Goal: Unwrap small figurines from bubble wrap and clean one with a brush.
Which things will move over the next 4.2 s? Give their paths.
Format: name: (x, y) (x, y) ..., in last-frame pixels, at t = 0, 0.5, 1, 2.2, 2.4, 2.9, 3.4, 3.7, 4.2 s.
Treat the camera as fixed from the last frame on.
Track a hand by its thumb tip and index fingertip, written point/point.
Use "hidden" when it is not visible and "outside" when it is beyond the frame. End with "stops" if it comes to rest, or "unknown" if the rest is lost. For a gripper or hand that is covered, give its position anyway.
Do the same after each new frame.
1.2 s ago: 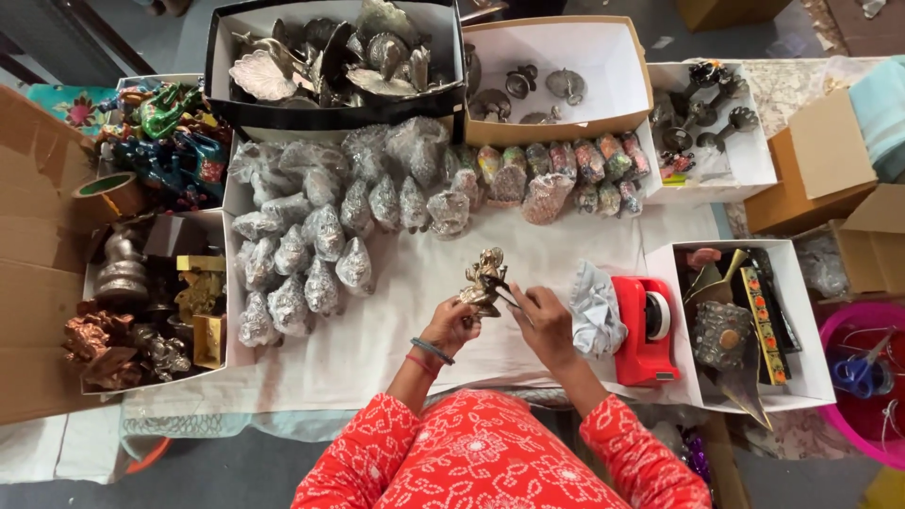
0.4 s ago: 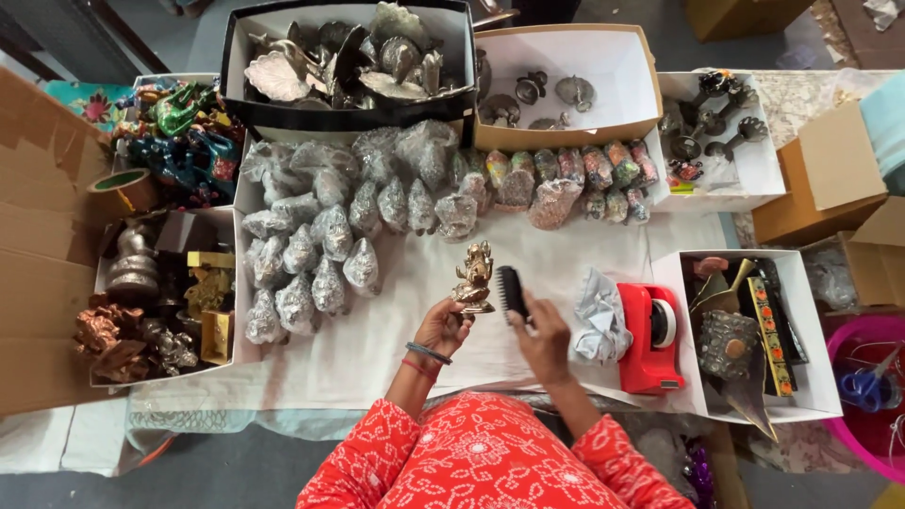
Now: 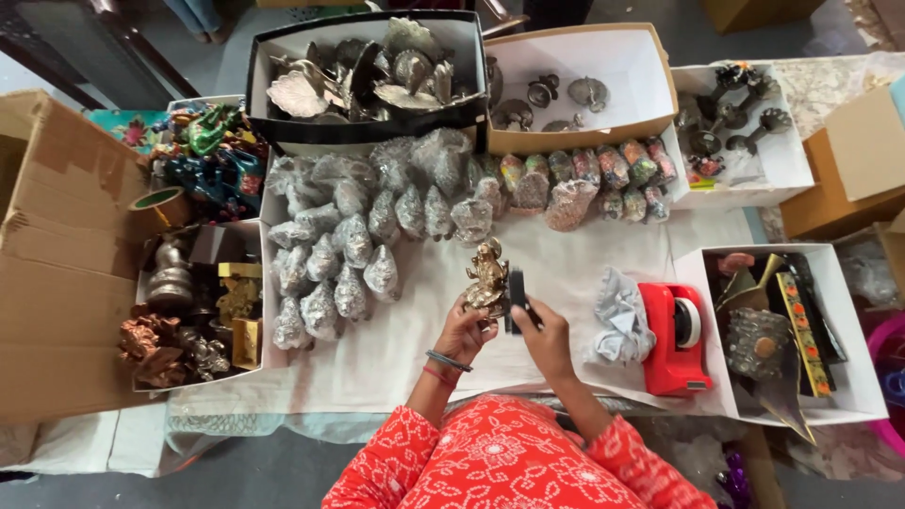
small brass deity figurine: (485, 280) (480, 279) (467, 286) (493, 298) (496, 294) (483, 293) (488, 302) stops
black cleaning brush: (516, 298) (508, 297) (519, 291) (514, 277) (519, 277) (519, 274) (497, 275) (525, 289) (542, 299)
left hand: (483, 310)/(482, 284) (477, 306)/(475, 291) (453, 312)/(469, 293) (469, 292)/(498, 293) (481, 296)/(492, 294) (470, 292)/(483, 289) (468, 292)/(495, 290) (477, 299)/(480, 291) (489, 309)/(479, 289)
right hand: (515, 309)/(520, 295) (509, 315)/(514, 287) (520, 307)/(526, 286) (522, 286)/(515, 275) (520, 291)/(519, 273) (530, 287)/(532, 263) (508, 287)/(509, 262) (534, 301)/(532, 276) (545, 313)/(550, 289)

